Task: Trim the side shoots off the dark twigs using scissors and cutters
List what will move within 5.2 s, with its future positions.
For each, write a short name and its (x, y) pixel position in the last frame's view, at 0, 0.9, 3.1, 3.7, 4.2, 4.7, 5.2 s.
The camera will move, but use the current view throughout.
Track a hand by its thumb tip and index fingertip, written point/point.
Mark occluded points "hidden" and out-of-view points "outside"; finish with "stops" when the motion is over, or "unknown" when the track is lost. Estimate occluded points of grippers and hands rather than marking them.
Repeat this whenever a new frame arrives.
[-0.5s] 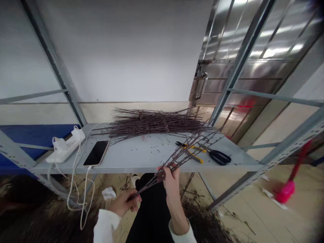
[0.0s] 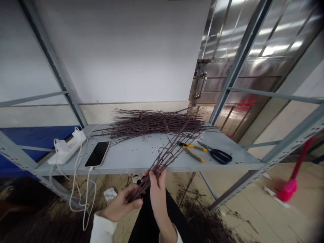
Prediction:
dark branching twigs: (158, 169) (163, 170) hidden hidden hidden (173, 169) (175, 163)
left hand: (143, 200)/(143, 196) (147, 187)/(144, 198) unknown
right hand: (150, 170)/(152, 170) (176, 160)/(175, 164) (248, 98)/(247, 102) unknown

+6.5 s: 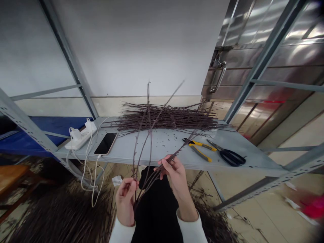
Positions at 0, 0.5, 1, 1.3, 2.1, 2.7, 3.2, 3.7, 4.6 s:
dark branching twigs: (151, 172) (159, 168) (153, 168) (151, 166) (143, 179) (149, 165) (151, 164) (150, 161) (152, 182)
left hand: (136, 182)/(133, 182) (145, 187)/(143, 188) (138, 185)/(137, 186) (135, 184)/(133, 185) (124, 182)/(122, 183) (136, 189)/(133, 190) (140, 172)/(140, 168) (146, 148)/(147, 151) (145, 160)/(147, 166)
right hand: (163, 159)/(166, 160) (158, 160)/(167, 160) (156, 164)/(158, 158) (155, 164)/(156, 158) (164, 157)/(162, 159) (155, 159)/(154, 156) (152, 160)/(153, 159) (149, 171)/(145, 171) (228, 154)/(229, 154)

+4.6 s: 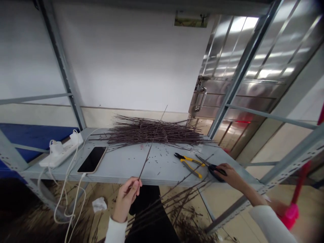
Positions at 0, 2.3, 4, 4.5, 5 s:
dark branching twigs: (147, 206) (146, 211) (154, 228) (159, 227) (160, 226)
black-handled scissors: (214, 169) hidden (189, 200) (189, 196) (192, 193)
left hand: (139, 180)/(141, 187) (147, 195)/(148, 199) (159, 194)/(165, 198) (164, 191)/(164, 193) (162, 188)/(162, 188)

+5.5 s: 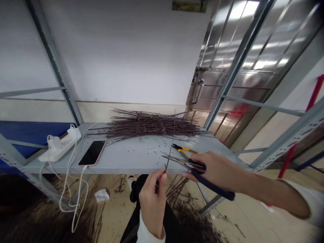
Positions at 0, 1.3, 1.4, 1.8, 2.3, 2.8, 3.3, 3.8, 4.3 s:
dark branching twigs: (166, 202) (164, 197) (164, 196) (161, 200) (169, 204) (178, 206) (177, 219) (159, 172) (161, 170)
black-handled scissors: (195, 171) (217, 153) (214, 154) (209, 153) stops
yellow-handled cutters: (184, 151) (184, 151) (184, 151) (184, 151) (185, 151) (180, 153) (181, 164) stops
left hand: (164, 175)/(165, 172) (146, 169)/(150, 171) (146, 169)/(150, 171) (141, 171)/(146, 175) (139, 170)/(143, 174) (152, 171)/(156, 175) (153, 170)/(157, 178) (156, 174)/(160, 182) (157, 175)/(161, 183)
right hand: (183, 173)/(200, 172) (217, 154)/(220, 157) (213, 154)/(216, 155) (189, 151)/(187, 147) (187, 161)/(186, 148) (181, 161)/(176, 154) (182, 174)/(173, 163) stops

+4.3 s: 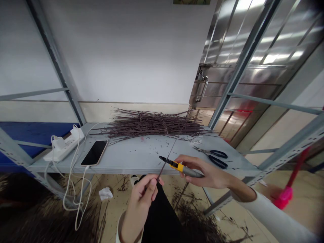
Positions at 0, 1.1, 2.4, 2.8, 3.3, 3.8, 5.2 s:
dark branching twigs: (161, 173) (160, 175) (162, 174) (159, 170) (161, 173) (164, 172) (135, 224)
yellow-handled cutters: (182, 168) (182, 170) (179, 164) (178, 171) (181, 173) (179, 164) (189, 166)
left hand: (157, 177)/(162, 186) (157, 178)/(162, 185) (161, 177)/(167, 182) (154, 174)/(158, 183) (158, 174)/(163, 181) (162, 176)/(165, 176) (165, 174)/(170, 174)
right hand: (183, 177)/(174, 166) (183, 179)/(175, 167) (178, 167)/(176, 158) (179, 183)/(174, 174) (181, 184)/(178, 179) (185, 173)/(180, 162) (191, 168)/(190, 161)

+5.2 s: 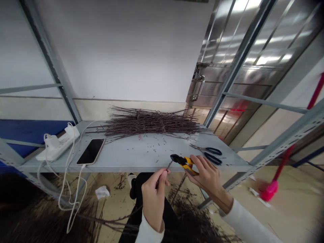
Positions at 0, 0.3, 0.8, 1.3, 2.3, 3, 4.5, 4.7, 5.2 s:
dark branching twigs: (134, 221) (133, 220) (133, 219) (145, 221) hidden (157, 188) (166, 189) (160, 185) (156, 181)
yellow-handled cutters: (187, 163) (210, 146) (240, 147) (173, 147) (177, 150) stops
left hand: (164, 171)/(168, 172) (158, 172)/(162, 173) (153, 167)/(157, 169) (148, 166)/(151, 167) unknown
right hand: (188, 165)/(187, 159) (204, 154)/(207, 153) (226, 145)/(230, 145) (173, 154)/(172, 145) unknown

